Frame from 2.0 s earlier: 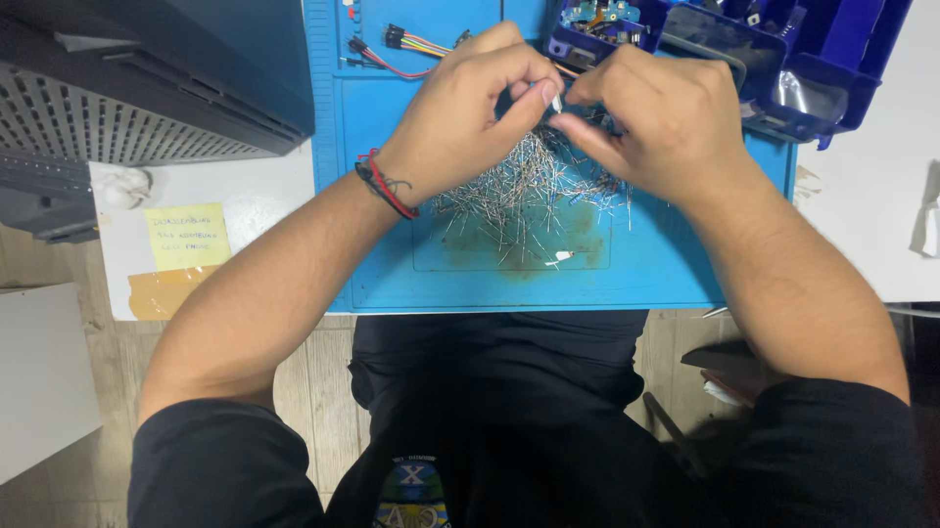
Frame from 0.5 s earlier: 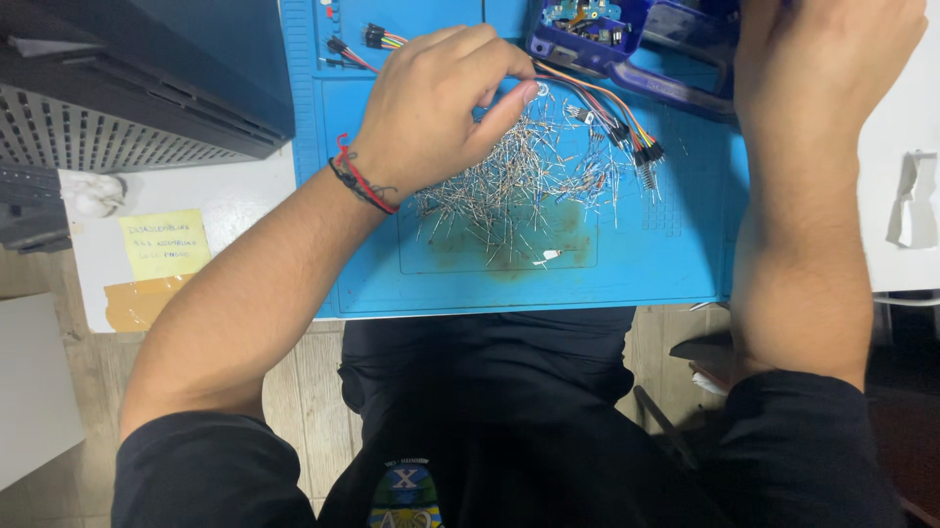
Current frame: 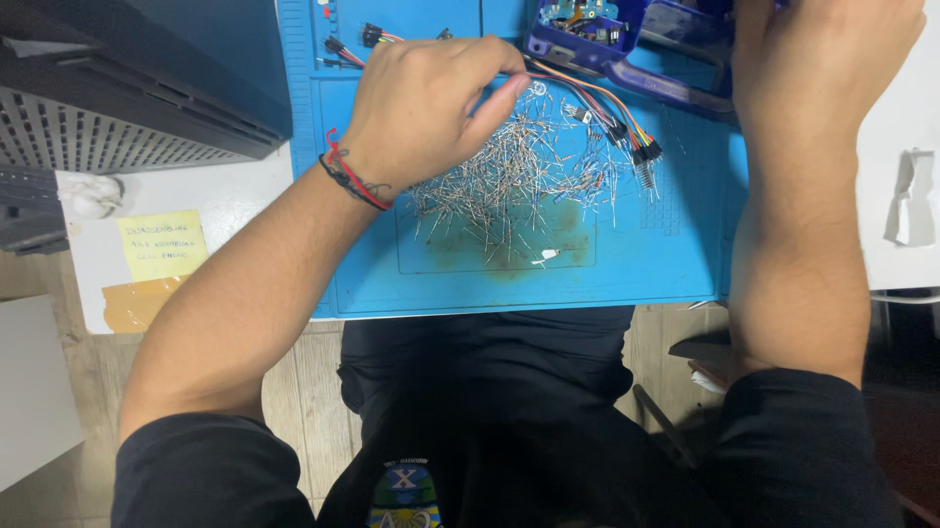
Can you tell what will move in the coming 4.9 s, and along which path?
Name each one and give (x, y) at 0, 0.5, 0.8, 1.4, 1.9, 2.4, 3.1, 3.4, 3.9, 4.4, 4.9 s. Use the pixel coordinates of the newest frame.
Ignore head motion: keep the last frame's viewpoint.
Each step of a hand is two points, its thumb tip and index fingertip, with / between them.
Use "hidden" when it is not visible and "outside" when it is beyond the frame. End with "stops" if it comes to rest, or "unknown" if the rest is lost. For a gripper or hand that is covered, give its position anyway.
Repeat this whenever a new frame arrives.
left hand: (519, 79)/(510, 75) (511, 84)/(496, 64) (473, 105)/(452, 92) (475, 121)/(454, 109) (446, 120)/(456, 103) (457, 110)/(441, 118) (459, 120)/(448, 128) (464, 115)/(448, 131) (519, 104)/(512, 112) (537, 116)/(526, 120) (555, 107)/(543, 99)

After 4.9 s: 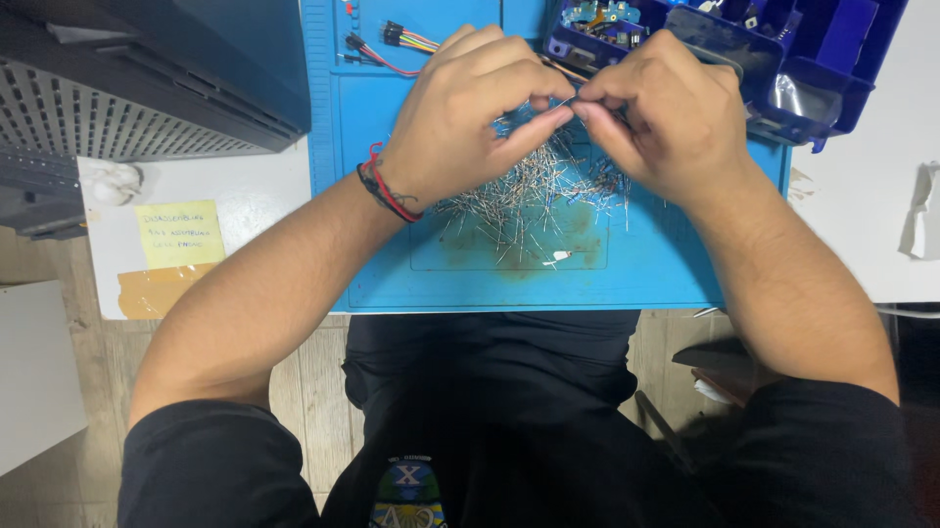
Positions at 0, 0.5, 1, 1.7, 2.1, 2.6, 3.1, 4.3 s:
small resistor with wire leads: (570, 101) (576, 106) (574, 110) (576, 117) stops
left hand: (573, 109)/(562, 101) (573, 105)/(569, 104) (568, 103)/(562, 108) (571, 114)/(571, 114) (569, 116)/(565, 120) (573, 112)/(547, 105) (571, 109)/(548, 112) (569, 126)/(572, 124)
right hand: (578, 92)/(594, 93) (583, 95)/(594, 94) (579, 104)/(592, 104) (580, 112)/(589, 110) (576, 116)/(587, 120) (576, 114)/(590, 112) (579, 107)/(590, 113) (581, 115)/(597, 109)

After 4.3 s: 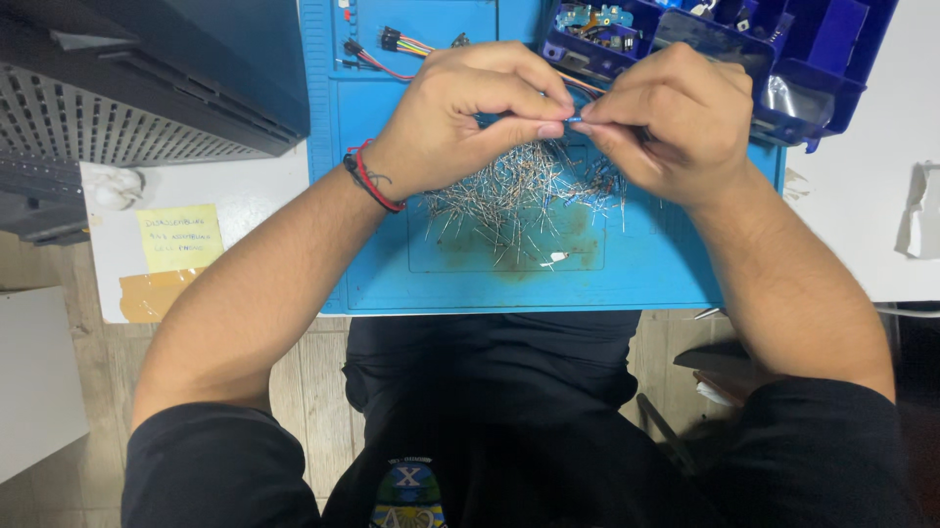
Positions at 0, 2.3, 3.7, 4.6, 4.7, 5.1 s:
small resistor with wire leads: hidden hidden (554, 136) (563, 114) (564, 115) (564, 107)
left hand: (563, 129)/(566, 126) (533, 78)/(529, 60) (543, 141)/(540, 139) (531, 109)/(535, 117) (527, 107)/(527, 118) (532, 98)/(541, 112)
right hand: (575, 117)/(591, 111) outside (561, 125)/(574, 131) (569, 100)/(584, 105) (575, 94)/(581, 107) (578, 95)/(587, 104)

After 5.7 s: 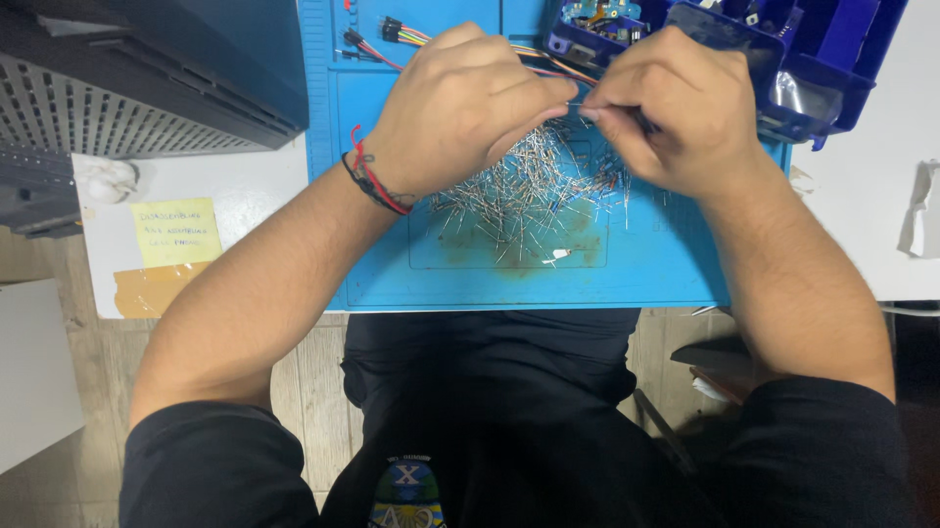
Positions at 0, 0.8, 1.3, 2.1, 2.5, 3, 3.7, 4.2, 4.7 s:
left hand: (565, 107)/(570, 92) (569, 100)/(559, 102) (569, 110)/(550, 109) (576, 122)/(558, 117) (567, 115)/(563, 122) (575, 118)/(570, 114) (572, 121)/(577, 88) (572, 128)/(577, 104) (560, 138)/(559, 119)
right hand: (591, 94)/(595, 98) (591, 99)/(603, 102) (588, 103)/(596, 106) (584, 111)/(592, 121) (582, 110)/(594, 119) (578, 100)/(592, 106) outside/(711, 24) unknown

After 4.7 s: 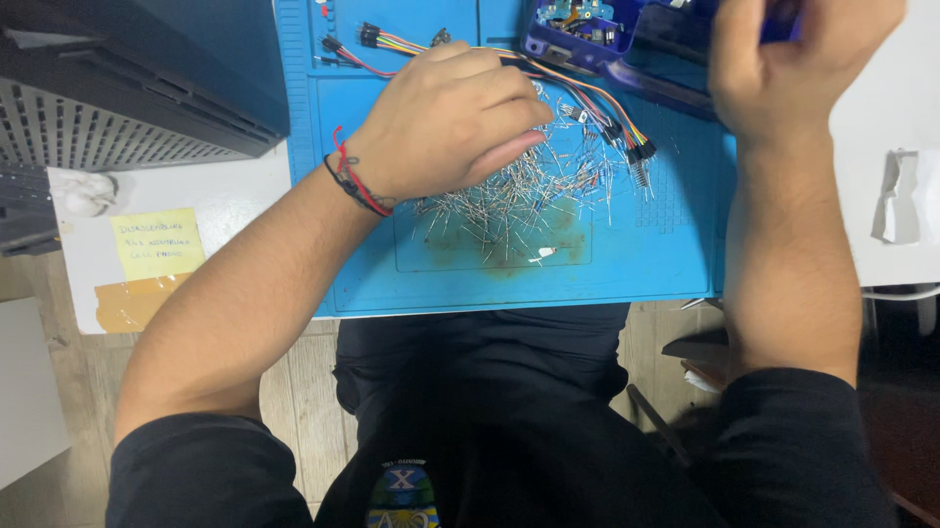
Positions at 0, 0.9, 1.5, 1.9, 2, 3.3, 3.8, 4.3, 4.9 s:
left hand: (540, 137)/(537, 119) (521, 108)/(516, 117) (537, 119)/(529, 118) (546, 118)/(535, 114) (544, 108)/(531, 109) (538, 85)/(531, 84) (541, 97)/(539, 94) (540, 108)/(534, 105) (531, 97)/(532, 60)

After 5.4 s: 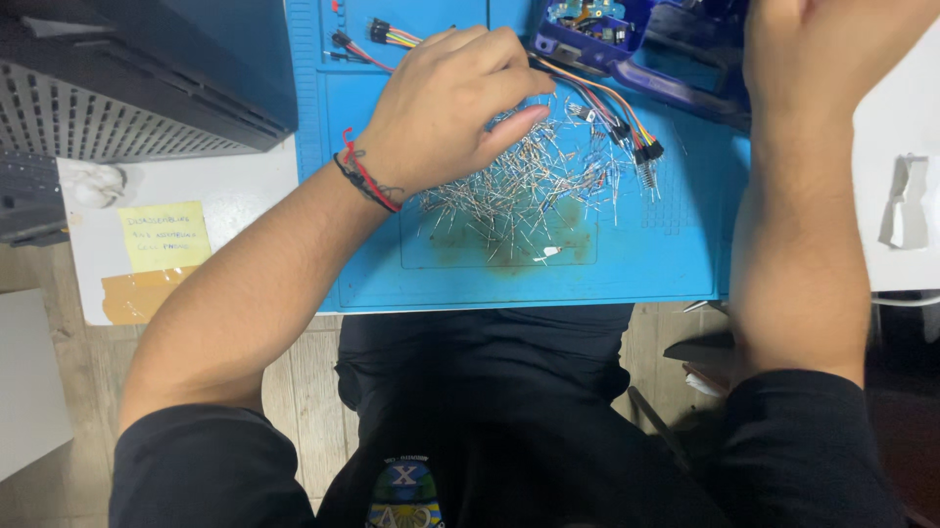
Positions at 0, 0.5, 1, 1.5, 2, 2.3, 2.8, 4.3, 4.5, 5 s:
left hand: (542, 114)/(543, 94) (540, 116)/(540, 97) (534, 143)/(525, 126) (529, 131)/(513, 130) (536, 118)/(524, 119) (561, 120)/(549, 115) (555, 105)/(544, 113) (535, 85)/(538, 72) (535, 82)/(534, 71) (523, 52)/(466, 84)

